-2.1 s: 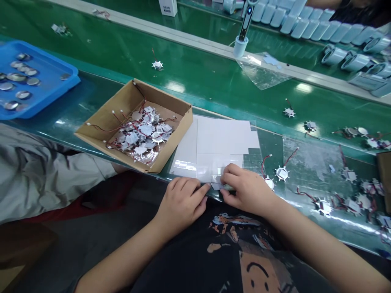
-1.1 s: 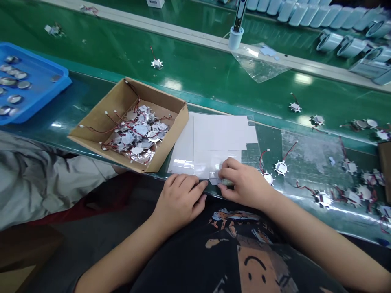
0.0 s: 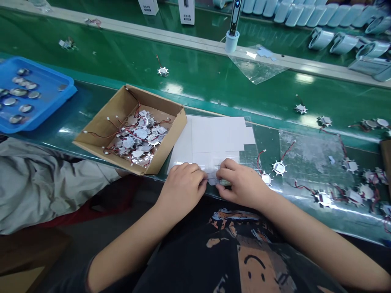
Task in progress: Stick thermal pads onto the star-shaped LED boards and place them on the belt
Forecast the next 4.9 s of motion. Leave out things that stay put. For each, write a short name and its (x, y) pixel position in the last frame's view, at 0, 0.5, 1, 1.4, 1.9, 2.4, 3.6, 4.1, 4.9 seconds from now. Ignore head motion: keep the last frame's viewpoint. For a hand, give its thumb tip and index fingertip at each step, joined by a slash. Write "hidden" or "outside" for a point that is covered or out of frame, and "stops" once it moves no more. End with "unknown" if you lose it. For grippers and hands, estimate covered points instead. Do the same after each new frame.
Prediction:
pale green utility knife: (221, 182) (238, 180) (240, 178) (253, 174) stops
star-shaped LED board with wire: (279, 167) (279, 167) (279, 167) (279, 167) (279, 167) (279, 167) hidden (271, 145) (287, 147)
small grey thermal pad: hidden hidden (200, 172) (215, 174) (246, 171) (291, 167) (323, 152) (301, 141) (315, 144)
left hand: (204, 180)/(203, 182) (203, 178)/(202, 183) (198, 172)/(195, 174) (209, 173)/(209, 176) (253, 192)/(257, 181) (273, 183)/(274, 169) unknown
right hand: (220, 185)/(221, 181) (237, 183)/(237, 177) (242, 181)/(244, 180) (251, 208)/(220, 176) (271, 178)/(240, 169) (312, 177)/(291, 166) (348, 163)/(319, 149) (330, 155)/(296, 139) (333, 158)/(305, 142)

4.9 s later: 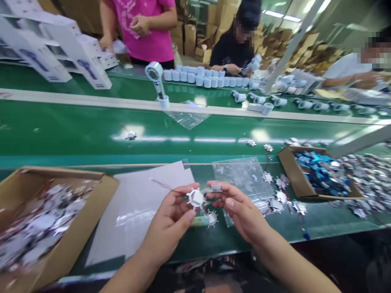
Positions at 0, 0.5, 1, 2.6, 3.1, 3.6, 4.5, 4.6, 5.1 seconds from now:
pale green utility knife: (199, 221) (199, 221) (199, 221) (199, 221) (199, 221) (199, 221) (199, 221) (192, 225) (198, 222)
star-shaped LED board with wire: (196, 198) (200, 206) (201, 206) (207, 151) stops
star-shaped LED board with wire: (212, 218) (212, 218) (212, 218) hidden hidden hidden (154, 193) (129, 205) (95, 259)
small grey thermal pad: (216, 188) (209, 198) (209, 201) hidden hidden hidden hidden hidden hidden
left hand: (195, 209)/(191, 192) (201, 219)/(201, 199) (201, 219)/(203, 199) (184, 139)/(186, 132) unknown
right hand: (225, 199)/(213, 185) (216, 217)/(207, 197) (216, 221)/(206, 200) unknown

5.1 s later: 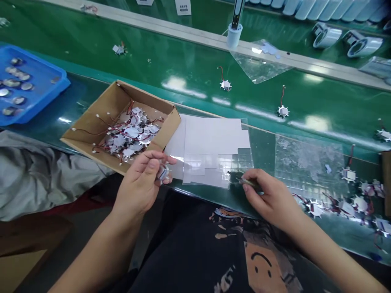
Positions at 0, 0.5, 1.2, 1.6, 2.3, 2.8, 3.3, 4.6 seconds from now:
pale green utility knife: (249, 183) (210, 183) (206, 186) stops
left hand: (161, 161)/(161, 159) (179, 201)/(184, 186) (185, 201)/(190, 188) (184, 201)/(189, 187) (184, 199)/(189, 187) (184, 199)/(190, 187) (184, 199)/(189, 187) (184, 184)/(185, 184)
right hand: (246, 186)/(242, 182) (211, 190)/(210, 186) (209, 191)/(207, 181) stops

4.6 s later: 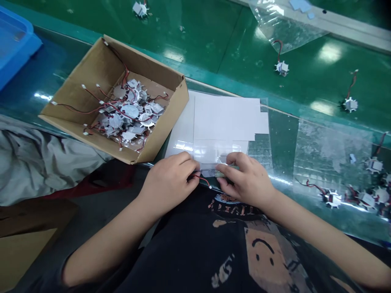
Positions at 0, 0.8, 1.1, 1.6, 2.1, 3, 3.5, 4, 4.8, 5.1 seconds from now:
pale green utility knife: (217, 173) (276, 157) (290, 156) stops
star-shaped LED board with wire: hidden hidden hidden hidden hidden (232, 187) (249, 183) (266, 174) (275, 181) (275, 180)
small grey thermal pad: hidden hidden (197, 164) (191, 157) (231, 169) (290, 169) (300, 165) (309, 161) hidden hidden
left hand: (194, 172)/(195, 172) (193, 172)/(194, 174) (192, 170)/(193, 171) (186, 158)/(182, 160) (224, 170)/(223, 173) (255, 143)/(245, 143) (240, 138)/(236, 141) (276, 184)/(259, 162) (278, 188)/(278, 174) (277, 188)/(278, 174)
right hand: (223, 178)/(219, 168) (273, 167)/(280, 151) (241, 185)/(240, 167) (241, 183)/(240, 167) (276, 204)/(231, 168) (322, 175)/(277, 162) (255, 202)/(274, 166) (297, 191)/(294, 154) (284, 218)/(289, 172) (280, 216)/(286, 170)

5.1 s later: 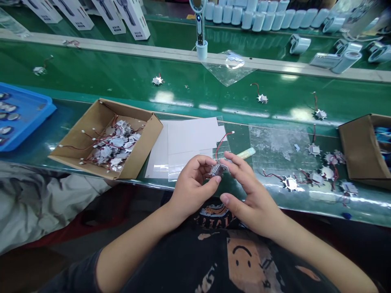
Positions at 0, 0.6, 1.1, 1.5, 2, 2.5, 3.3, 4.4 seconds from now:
star-shaped LED board with wire: (216, 171) (220, 165) (222, 158) (222, 161) (225, 173) (227, 178) (223, 179) (222, 174)
left hand: (219, 176)/(216, 165) (222, 176)/(216, 164) (219, 169)/(215, 160) (218, 171)/(214, 161) (224, 184)/(221, 172) (224, 184)/(222, 174) (217, 179)/(216, 169) (217, 176)/(216, 166)
right hand: (221, 196)/(221, 162) (219, 195)/(220, 157) (221, 190)/(224, 151) (228, 181)/(227, 162) (230, 180)/(229, 173) (233, 180)/(230, 180) (238, 170)/(236, 171) (234, 173)/(233, 171)

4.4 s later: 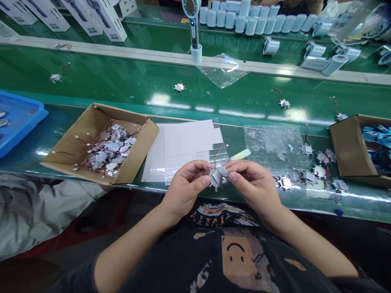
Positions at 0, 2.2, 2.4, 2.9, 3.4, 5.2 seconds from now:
star-shaped LED board with wire: (216, 177) hidden (213, 81) stops
star-shaped LED board with wire: (285, 182) (285, 182) (285, 182) (264, 180) (239, 176) hidden
star-shaped LED board with wire: (307, 149) (307, 149) (307, 149) (307, 149) (304, 144) (300, 166)
left hand: (212, 179)/(211, 168) (229, 93)/(228, 84) (261, 132)/(260, 123) (283, 181)/(282, 186) (251, 167)/(247, 165) unknown
right hand: (229, 175)/(227, 174) (283, 175)/(280, 165) (320, 172)/(319, 161) (317, 161)/(315, 152) (301, 150)/(301, 143) (301, 173)/(298, 162)

